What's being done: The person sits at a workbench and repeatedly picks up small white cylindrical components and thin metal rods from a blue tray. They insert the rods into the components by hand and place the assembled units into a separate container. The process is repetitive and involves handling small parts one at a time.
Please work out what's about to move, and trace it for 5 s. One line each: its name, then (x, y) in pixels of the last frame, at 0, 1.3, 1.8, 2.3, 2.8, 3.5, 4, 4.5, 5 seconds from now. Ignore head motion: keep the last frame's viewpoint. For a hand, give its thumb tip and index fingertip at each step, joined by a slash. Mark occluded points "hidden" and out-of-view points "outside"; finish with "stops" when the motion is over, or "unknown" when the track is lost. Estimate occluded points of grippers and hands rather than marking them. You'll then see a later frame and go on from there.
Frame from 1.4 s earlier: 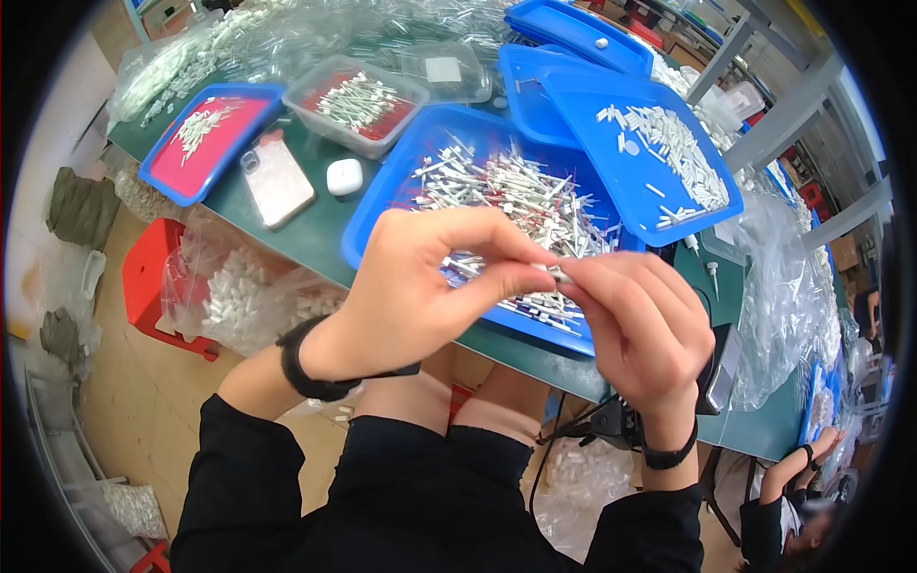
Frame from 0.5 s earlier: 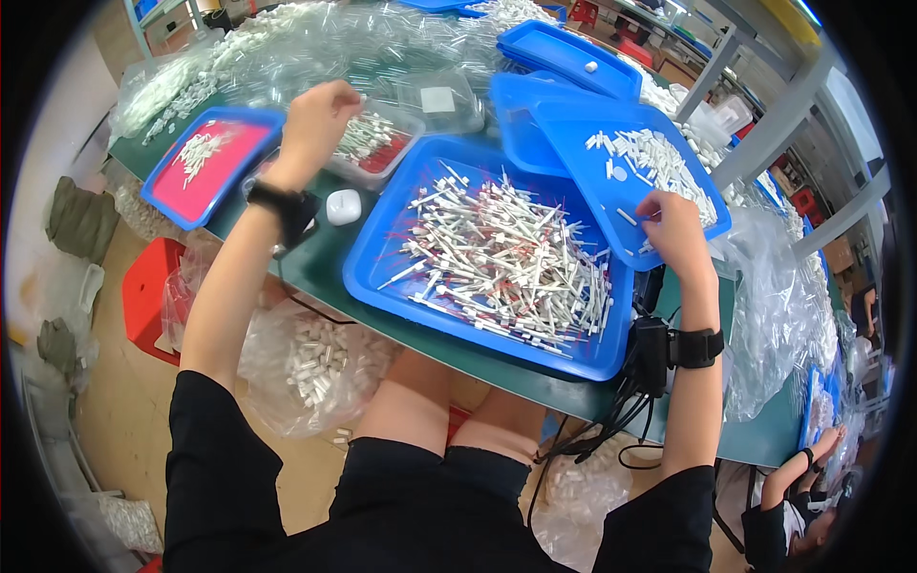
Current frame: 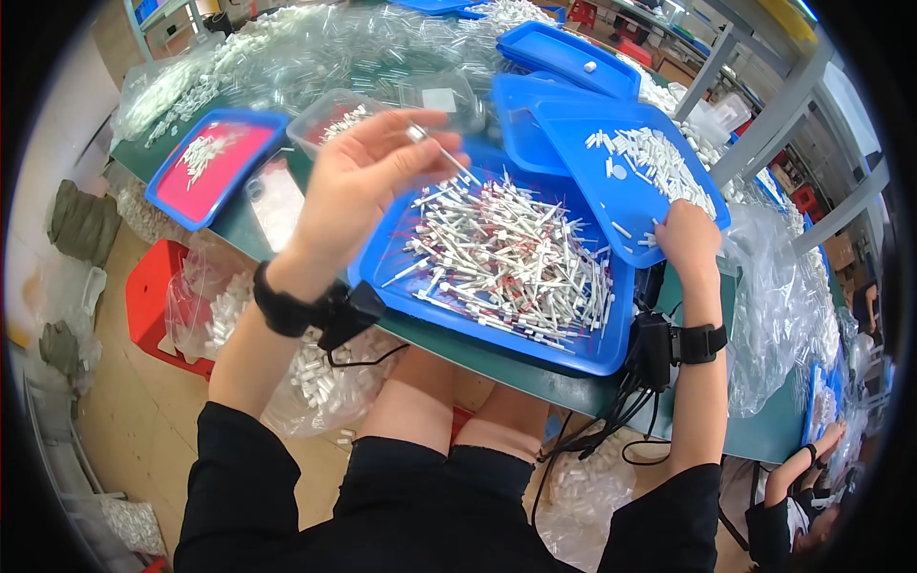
thin rod with white head: (441, 152) (544, 298) (536, 311) (536, 328) (541, 342) (507, 252) hidden hidden hidden
small white plastic sleeve: hidden (565, 300) (554, 312) (562, 333) (562, 340) hidden hidden hidden hidden
left hand: (429, 146)/(445, 118) (519, 301)/(549, 288) (513, 309)/(537, 287) (522, 337)/(519, 306) (524, 343)/(530, 316) (501, 263)/(505, 256) (345, 146)/(353, 132) (357, 117)/(353, 111) (429, 155)/(440, 143)
right hand: (661, 224)/(673, 222) (579, 302)/(582, 294) (565, 318)/(565, 305) (564, 340)/(566, 320) (561, 343)/(568, 327) (521, 275)/(522, 245) (648, 201)/(649, 186) (658, 198)/(659, 187) (636, 189)/(633, 177)

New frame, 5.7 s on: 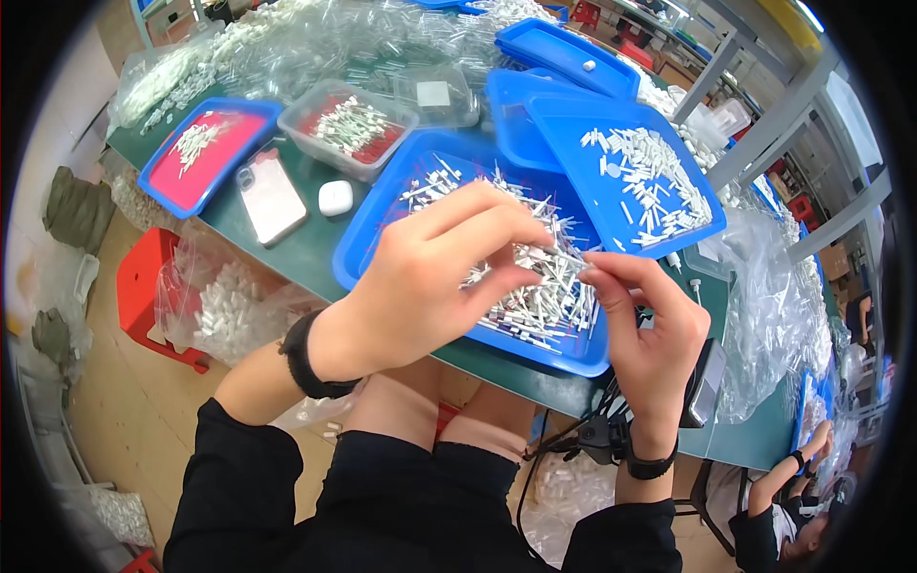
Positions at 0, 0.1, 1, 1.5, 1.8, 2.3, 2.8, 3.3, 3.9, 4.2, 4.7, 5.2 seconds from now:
thin rod with white head: hidden hidden hidden hidden (342, 104) (566, 214) (584, 270) (579, 283) (539, 285) (534, 284) (524, 287) (506, 250)
small white plastic sleeve: hidden hidden hidden hidden hidden (599, 229) (609, 279) (600, 288) (561, 287) (565, 294) (536, 289) (526, 255)
left hand: (526, 271)/(540, 247) (512, 265)/(530, 247) (399, 149)/(406, 124) (351, 132)/(351, 127) (350, 103)/(348, 99) (514, 209)/(568, 184) (539, 260)/(567, 254) (534, 278)/(559, 273) (512, 294)/(553, 257) (507, 290)/(533, 253) (498, 280)/(523, 263) (483, 256)/(493, 231)
right hand: (594, 278)/(597, 265) (592, 282)/(598, 272) (665, 217)/(685, 194) (646, 220)/(643, 210) (665, 193)/(664, 174) (604, 249)/(604, 215) (618, 291)/(610, 261) (615, 299)/(607, 272) (576, 295)/(582, 282) (567, 305)/(577, 290) (545, 300)/(554, 279) (557, 262)/(557, 227)

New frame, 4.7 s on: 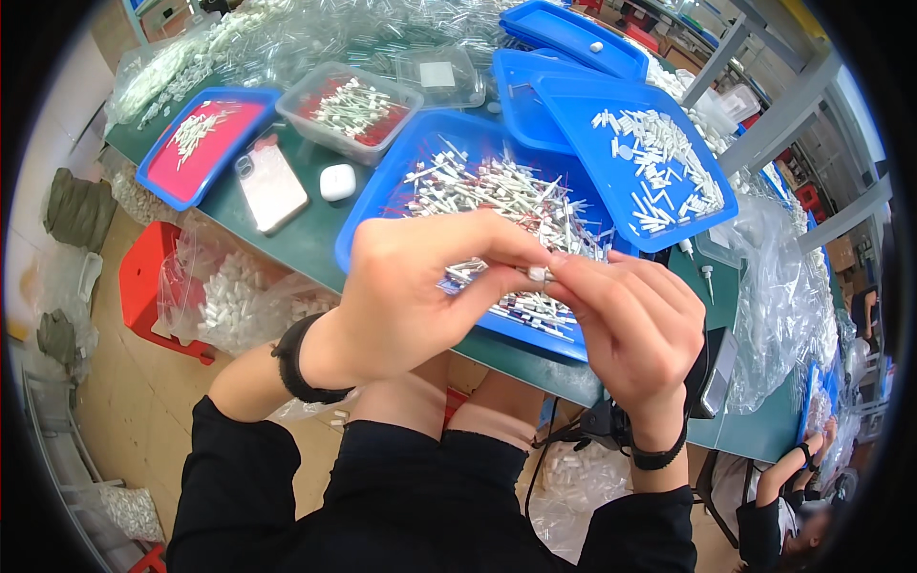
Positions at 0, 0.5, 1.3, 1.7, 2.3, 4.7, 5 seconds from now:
thin rod with white head: (537, 274) (517, 235) hidden hidden hidden hidden hidden
small white plastic sleeve: (550, 276) (538, 240) hidden hidden hidden hidden hidden
thin rod with white head: hidden hidden hidden (370, 40) (515, 210) hidden hidden
small white plastic sleeve: hidden hidden hidden (681, 167) (599, 259) hidden hidden
thin rod with white head: hidden hidden hidden hidden hidden (589, 226) (594, 251)
left hand: (510, 266)/(537, 248) (492, 241)/(503, 215) (350, 115)/(352, 110) (383, 63)/(387, 61) (541, 243)/(531, 213) (518, 216)/(548, 193) (529, 242)/(567, 227)
right hand: (559, 288)/(569, 266) (570, 247)/(571, 211) (656, 204)/(655, 197) (678, 184)/(682, 171) (596, 275)/(591, 243) (626, 249)/(630, 230) (623, 269)/(624, 245)

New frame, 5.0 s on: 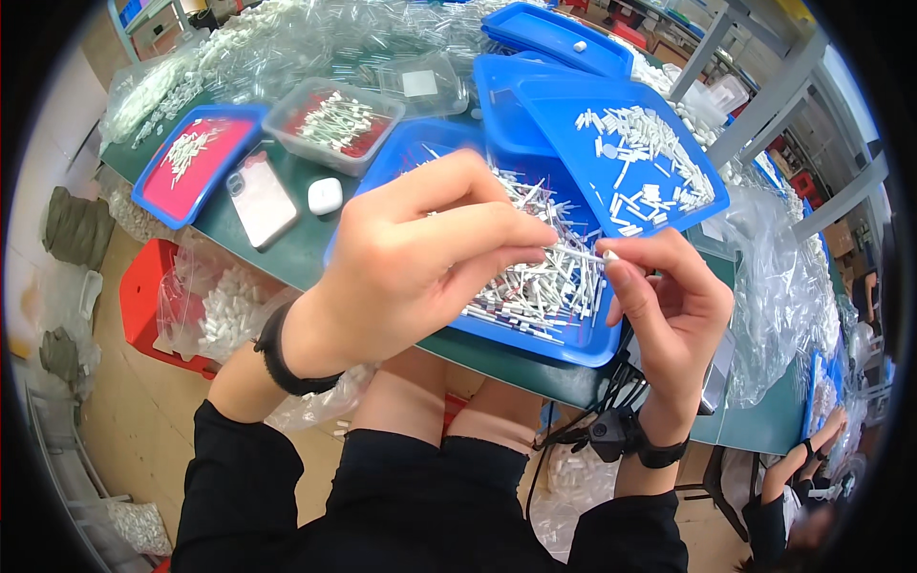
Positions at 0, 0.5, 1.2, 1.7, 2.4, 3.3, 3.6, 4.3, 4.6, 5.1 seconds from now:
thin rod with white head: (573, 254) (552, 273) hidden hidden hidden hidden hidden hidden hidden hidden
small white plastic sleeve: (610, 256) (559, 276) hidden hidden hidden hidden hidden hidden hidden hidden
thin rod with white head: hidden hidden hidden hidden (422, 135) (546, 275) (541, 285) hidden hidden hidden
small white plastic sleeve: hidden hidden hidden hidden (646, 202) (582, 282) (554, 293) hidden hidden hidden
left hand: (507, 248)/(543, 231) (527, 269)/(563, 249) (490, 242)/(503, 225) (332, 134)/(342, 127) (394, 128)/(402, 114) (517, 291)/(530, 254) (513, 292)/(521, 277) (344, 125)/(349, 114) (346, 119)/(348, 123) (344, 109)/(353, 103)
right hand: (606, 270)/(606, 246) (568, 280)/(572, 261) (539, 260)/(560, 208) (637, 216)/(647, 208) (658, 219)/(652, 198) (585, 291)/(589, 278) (550, 299)/(561, 280) (646, 216)/(654, 204) (632, 214)/(640, 207) (642, 190)/(651, 188)

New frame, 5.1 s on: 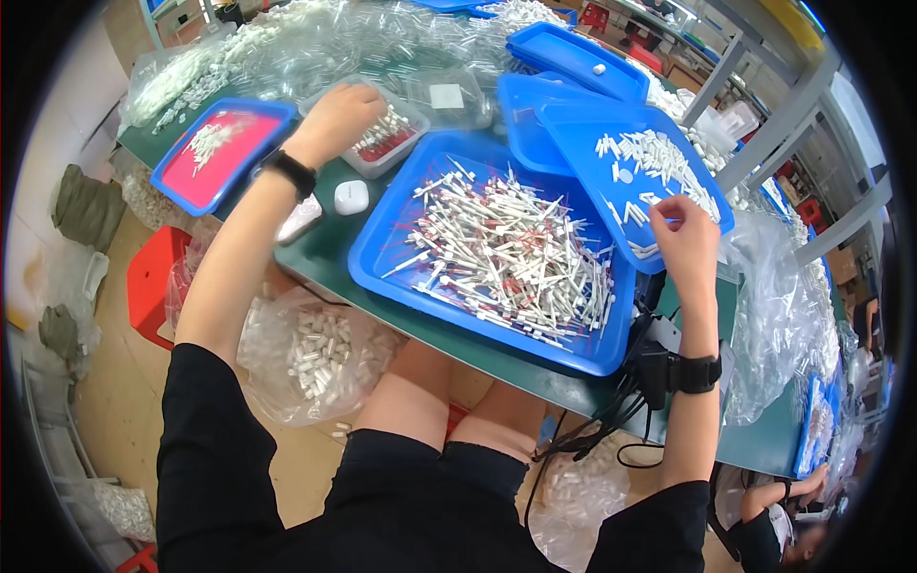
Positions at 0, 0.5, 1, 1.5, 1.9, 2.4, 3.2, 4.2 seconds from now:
thin rod with white head: hidden hidden (540, 173) (620, 247) (562, 277) (563, 261) (557, 291) (529, 294)
small white plastic sleeve: hidden (658, 209) (635, 244) (594, 266) (578, 258) (638, 255) (615, 310) (546, 295)
left hand: (372, 115)/(381, 110) (367, 98)/(378, 85) (547, 140)/(548, 97) (583, 241)/(607, 239) (548, 278)/(577, 241) (521, 258)/(544, 243) (512, 282)/(536, 272) (502, 291)/(526, 278)
right hand: (651, 210)/(659, 209) (659, 219)/(660, 207) (635, 258)/(618, 239) (585, 286)/(575, 266) (575, 272)/(564, 257) (626, 268)/(619, 246) (618, 319)/(598, 298) (548, 302)/(554, 284)

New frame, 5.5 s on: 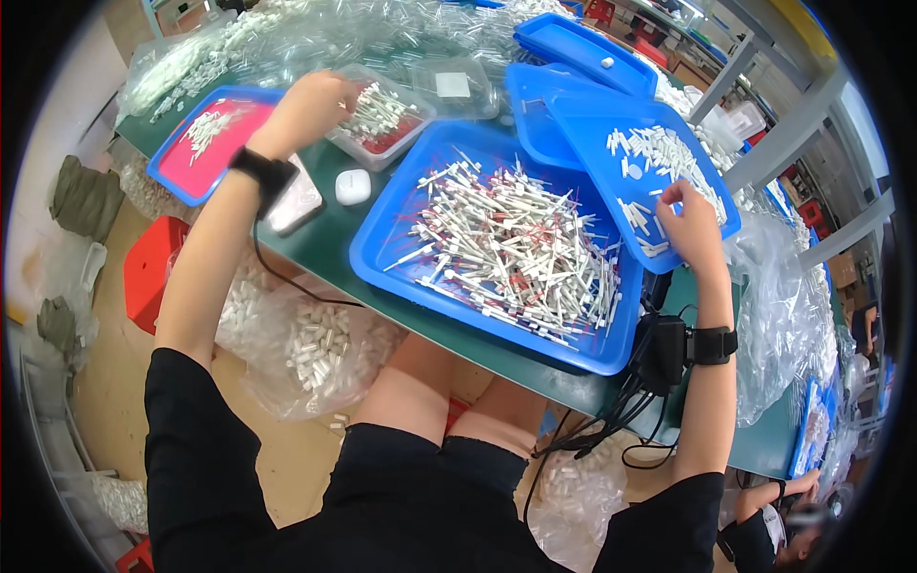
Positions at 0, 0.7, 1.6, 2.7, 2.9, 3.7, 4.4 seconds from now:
thin rod with white head: hidden (517, 127) (559, 291) (506, 246) hidden hidden hidden
small white plastic sleeve: hidden (637, 211) (585, 292) hidden hidden hidden hidden
small white plastic sleeve: hidden hidden hidden hidden hidden (670, 195) (598, 272)
left hand: (345, 109)/(347, 106) (469, 153)/(485, 130) (528, 294)/(553, 272) (477, 278)/(486, 243) (389, 131)/(395, 112) (386, 68)/(400, 56) (510, 263)/(570, 241)
right hand: (664, 205)/(667, 200) (646, 225)/(629, 202) (595, 300)/(603, 284) (521, 254)/(524, 241) (532, 202)/(560, 161) (672, 205)/(674, 199) (604, 281)/(598, 256)

